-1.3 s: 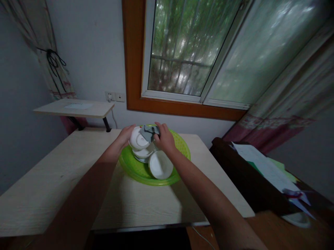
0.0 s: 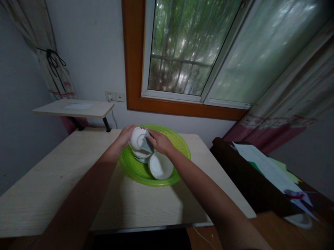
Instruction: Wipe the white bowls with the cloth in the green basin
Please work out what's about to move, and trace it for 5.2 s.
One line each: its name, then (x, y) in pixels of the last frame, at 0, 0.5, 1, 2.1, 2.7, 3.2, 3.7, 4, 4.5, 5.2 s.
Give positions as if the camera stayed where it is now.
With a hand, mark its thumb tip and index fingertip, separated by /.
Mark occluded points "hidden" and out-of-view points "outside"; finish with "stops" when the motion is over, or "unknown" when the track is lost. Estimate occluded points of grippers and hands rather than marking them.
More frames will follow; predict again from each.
white bowl with red and black pattern: (138, 139) (138, 138) hidden (145, 133) stops
grey cloth: (147, 142) (146, 142) (148, 143) (149, 137) (150, 129) (153, 133) (154, 134) (151, 133) (154, 134) (151, 136)
right hand: (148, 138)/(145, 130) (146, 138)/(141, 129) (153, 138)/(149, 128) (153, 138)/(152, 125) (150, 139)/(145, 127) (153, 136)/(152, 126) (154, 136)/(153, 128) (151, 139)/(149, 128) (154, 136)/(153, 127) (152, 139)/(151, 127)

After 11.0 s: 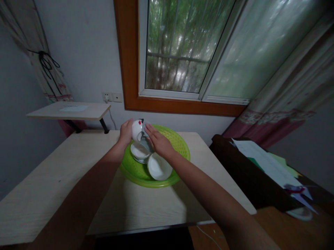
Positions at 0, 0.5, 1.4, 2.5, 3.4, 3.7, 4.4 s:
white bowl with red and black pattern: (138, 131) (138, 133) (140, 132) (148, 129) stops
grey cloth: (146, 139) (145, 131) (148, 137) (154, 133) (156, 128) (158, 129) (152, 131)
left hand: (133, 119)/(134, 125) (137, 121)/(136, 127) (138, 121)/(137, 128) (147, 129)/(145, 123) (149, 137)/(144, 124) stops
right hand: (148, 139)/(144, 129) (144, 143)/(138, 133) (146, 140)/(147, 124) (152, 135)/(158, 120) (156, 135)/(157, 121) (159, 133)/(157, 122) (153, 136)/(150, 124)

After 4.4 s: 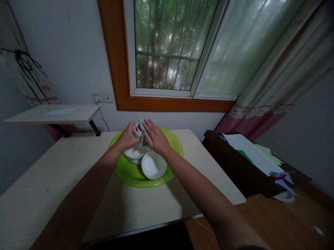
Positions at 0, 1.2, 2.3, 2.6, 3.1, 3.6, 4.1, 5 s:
grey cloth: (145, 131) (147, 127) (148, 129) (148, 132) (150, 130) (149, 133) (149, 136) (148, 138)
right hand: (145, 135)/(142, 124) (148, 133)/(143, 126) (147, 133)/(145, 121) (146, 133)/(146, 120) (146, 135)/(149, 121) stops

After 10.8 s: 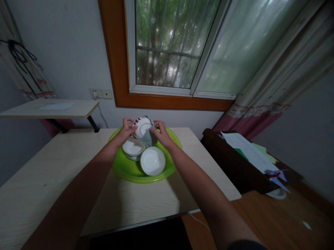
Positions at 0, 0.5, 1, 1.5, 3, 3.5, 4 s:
white bowl with red and black pattern: (143, 127) (142, 127) (145, 128) (144, 128) (138, 129) (138, 131) (133, 130)
grey cloth: (149, 136) (150, 134) (149, 135) (147, 136) (146, 137) (149, 132) (140, 127)
left hand: (138, 127)/(133, 120) (138, 126)/(133, 122) (140, 130)/(136, 124) (139, 128)/(133, 122) (135, 124)/(132, 117) (136, 125)/(133, 119) (133, 122)/(128, 118)
right hand: (152, 129)/(154, 128) (148, 134)/(154, 121) (145, 134)/(156, 118) (150, 129)/(157, 118) (148, 130)/(150, 126) (150, 126)/(151, 131) (139, 137)/(135, 130)

